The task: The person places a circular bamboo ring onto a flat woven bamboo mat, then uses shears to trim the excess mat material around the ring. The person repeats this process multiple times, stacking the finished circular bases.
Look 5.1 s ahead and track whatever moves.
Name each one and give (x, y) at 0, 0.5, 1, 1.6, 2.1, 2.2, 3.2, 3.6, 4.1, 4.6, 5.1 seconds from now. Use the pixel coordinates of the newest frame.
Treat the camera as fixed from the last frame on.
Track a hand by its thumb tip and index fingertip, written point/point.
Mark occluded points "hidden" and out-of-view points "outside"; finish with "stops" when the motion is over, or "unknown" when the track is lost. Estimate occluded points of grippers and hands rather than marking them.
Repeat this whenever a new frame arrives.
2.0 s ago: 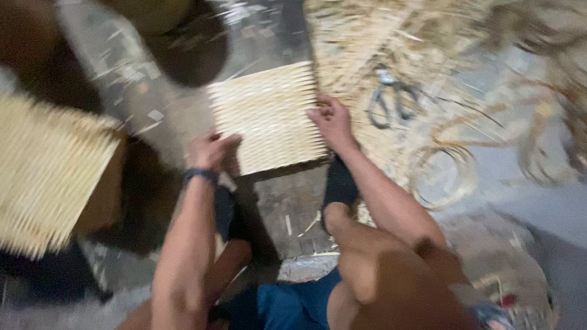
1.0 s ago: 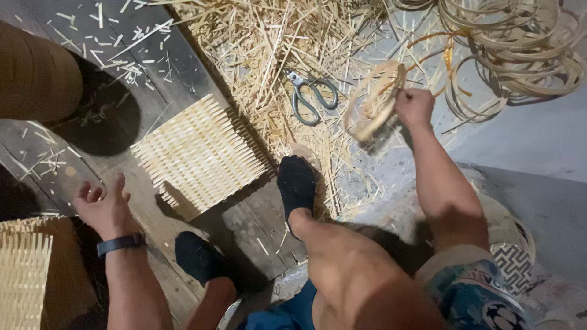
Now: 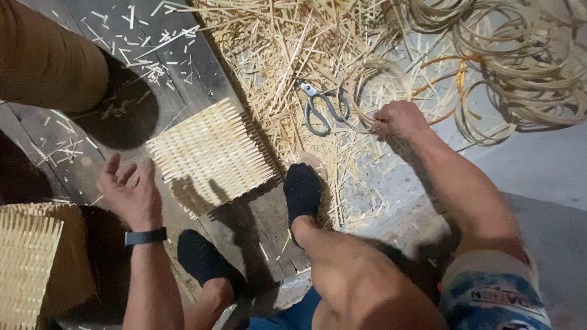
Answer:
bamboo ring: (374, 95) (376, 116) (410, 126) (276, 136) (214, 189) (238, 204) (253, 198) (171, 138) (148, 136) (159, 152) (176, 156)
bamboo ring: hidden (409, 140) hidden hidden (404, 112) stops
left hand: (150, 159)/(118, 155) (298, 148)/(293, 134) (383, 130)/(379, 115) (196, 95)/(213, 83) (167, 146)/(189, 142) (167, 150)/(189, 152) (164, 131)/(195, 164) (116, 137)/(136, 123) (124, 147)/(138, 138) (128, 152)/(140, 151) (140, 153)/(147, 154)
right hand: (379, 122)/(378, 118) (403, 91)/(407, 97) (414, 93)/(400, 95) (391, 90)/(398, 71) (216, 125)/(212, 119) (203, 128)/(187, 118) (194, 171)/(211, 159) (243, 85)/(234, 87) (250, 92)/(238, 84) (248, 90)/(236, 83) (244, 95)/(236, 97)

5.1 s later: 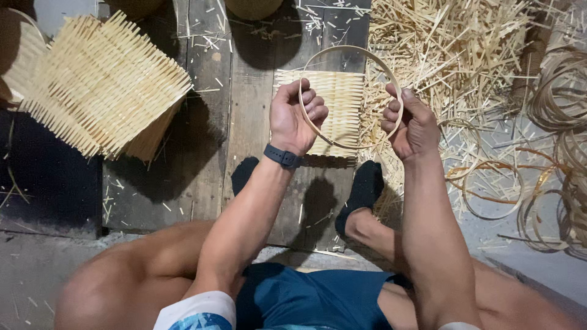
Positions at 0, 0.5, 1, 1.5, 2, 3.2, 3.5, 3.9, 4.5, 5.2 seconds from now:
bamboo ring: (351, 96) (349, 103) (350, 91) (401, 190) (407, 190) outside outside outside hidden hidden
bamboo ring: (454, 147) (454, 147) (454, 147) (454, 147) hidden hidden hidden hidden (474, 163) (483, 175)
left hand: (297, 81)/(303, 85) (294, 75)/(305, 92) (304, 61)/(307, 73) (388, 154)/(392, 150) (386, 184)/(384, 182) (407, 102)/(417, 89) (379, 104)/(383, 99) (352, 109)/(352, 105) (320, 115)/(317, 110) (407, 109)/(401, 130)
right hand: (408, 89)/(389, 89) (414, 83)/(386, 95) (354, 130)/(349, 124) (396, 158)/(397, 158) (383, 191)/(381, 193) outside outside (537, 300)/(549, 299) (429, 178)/(429, 177) (435, 127)/(444, 114)

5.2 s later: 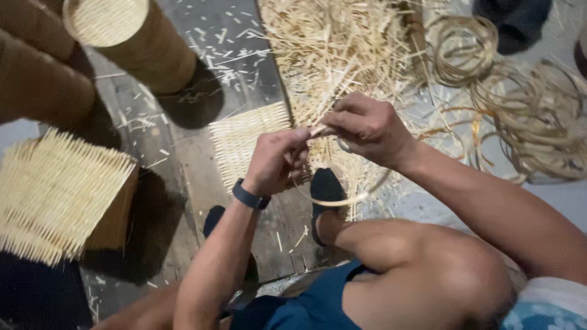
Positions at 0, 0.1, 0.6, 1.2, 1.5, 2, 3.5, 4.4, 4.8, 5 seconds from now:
woven bamboo mat: (243, 142) (243, 142) (243, 142) (243, 142) (243, 142) (243, 142) (243, 142) (262, 136) (253, 148) (257, 153)
bamboo ring: (339, 167) (339, 189) (329, 192) (281, 140) (274, 136) (267, 149) (272, 163) (276, 151) (269, 157) (271, 164)
left hand: (302, 128)/(309, 144) (282, 105)/(315, 137) (255, 114)/(278, 153) (227, 117)/(228, 134) (213, 119)/(213, 137) (220, 128)/(220, 143) (239, 176)/(236, 170) (251, 131)/(252, 126) (249, 130)/(253, 130) (250, 132)/(254, 133)
right hand: (325, 135)/(323, 123) (307, 149)/(303, 140) (281, 148)/(281, 142) (319, 103)/(310, 125) (314, 105)/(317, 135) (297, 121)/(301, 130) (294, 147)/(295, 142) (259, 185)/(248, 159) (256, 141)/(253, 132) (264, 128)/(264, 128)

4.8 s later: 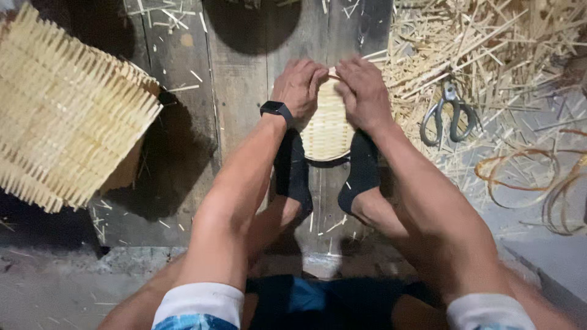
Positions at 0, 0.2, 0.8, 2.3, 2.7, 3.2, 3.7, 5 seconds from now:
woven bamboo mat: (327, 119) (326, 120) (327, 126) (366, 144) (388, 157) (313, 132) (321, 135) (351, 113)
bamboo ring: (328, 119) (325, 125) hidden hidden hidden hidden hidden (343, 136)
metal shears: (449, 110) (449, 110) (449, 110) (424, 115) (440, 175) (365, 152) (371, 130) (382, 116)
round wooden mold: hidden hidden hidden (316, 136) (333, 134) (325, 129) (334, 136) (343, 136)
left hand: (320, 76)/(324, 75) (319, 77)/(321, 77) (319, 67)/(307, 82) (316, 144)/(294, 117) (342, 152)/(344, 108) (346, 149)/(328, 111) (351, 156)/(340, 118) (353, 158)/(348, 112)
right hand: (327, 99)/(328, 84) (340, 78)/(339, 76) (343, 71)/(341, 83) (414, 138)/(439, 124) (431, 182)/(431, 185) (358, 172)/(364, 183) (393, 149)/(412, 137) (403, 135)/(420, 132)

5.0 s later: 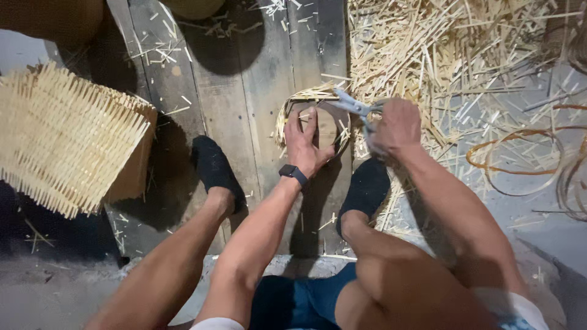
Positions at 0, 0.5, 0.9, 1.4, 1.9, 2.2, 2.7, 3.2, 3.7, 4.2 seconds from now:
woven bamboo mat: (298, 101) (299, 104) (302, 101) (313, 101) (312, 100) (312, 97) hidden hidden hidden hidden
bamboo ring: (316, 128) (316, 128) (312, 130) (311, 127) (313, 132) (310, 130) (310, 135) (309, 133) (309, 134) (323, 146)
metal shears: (362, 111) (367, 111) (371, 110) (371, 112) (376, 115) (377, 114) (366, 112) (362, 110) (407, 94) (427, 90)
round wooden mold: (316, 128) (316, 131) (312, 131) (310, 128) (312, 131) (310, 129) (311, 135) (311, 133) (312, 133) (324, 147)
left hand: (330, 148)/(314, 106) (319, 161)/(326, 117) (318, 156)/(321, 116) (330, 148)/(306, 106) (318, 155)/(325, 113) (330, 152)/(315, 109) (318, 159)/(327, 116) (323, 159)/(324, 114) (321, 142)/(313, 114) (336, 113)/(329, 108)
right hand: (378, 124)/(395, 119) (383, 119)/(389, 108) (383, 123)/(391, 114) (380, 125)/(390, 122) (376, 123)/(382, 109) (380, 121)/(390, 117) (370, 123)/(381, 105) (375, 120)/(384, 109) (411, 109)/(417, 102) (348, 133)/(351, 136)

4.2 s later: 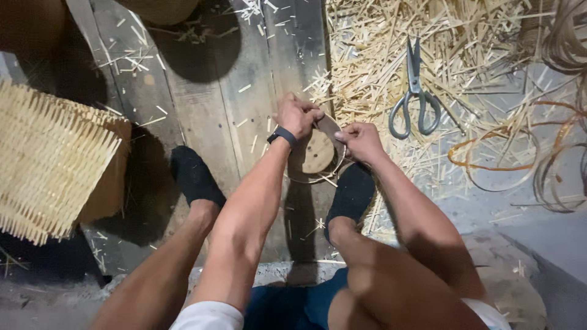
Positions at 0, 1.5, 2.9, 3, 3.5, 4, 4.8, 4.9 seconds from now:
woven bamboo mat: hidden hidden (268, 117) (281, 105) outside outside hidden hidden
bamboo ring: (310, 147) (304, 136) (268, 118) (281, 105) outside outside hidden hidden
round wooden mold: (311, 148) (306, 136) (372, 131) (371, 134) (371, 136) (370, 136) (300, 114) (306, 118)
woven bamboo mat: (46, 158) (46, 158) (46, 158) (46, 158) (46, 158) (46, 158) (43, 130) (48, 135)
left hand: (322, 113)/(314, 108) (289, 157)/(291, 153) (297, 154)/(296, 133) (287, 151)/(292, 132) outside outside (99, 157)/(20, 107) (103, 177)/(18, 128)
right hand: (334, 133)/(338, 136) (331, 151)/(332, 157) (389, 142)/(380, 123) (386, 143)/(378, 124) (384, 143)/(375, 124) (385, 143)/(376, 127) (327, 125)/(320, 118) (335, 124)/(324, 119)

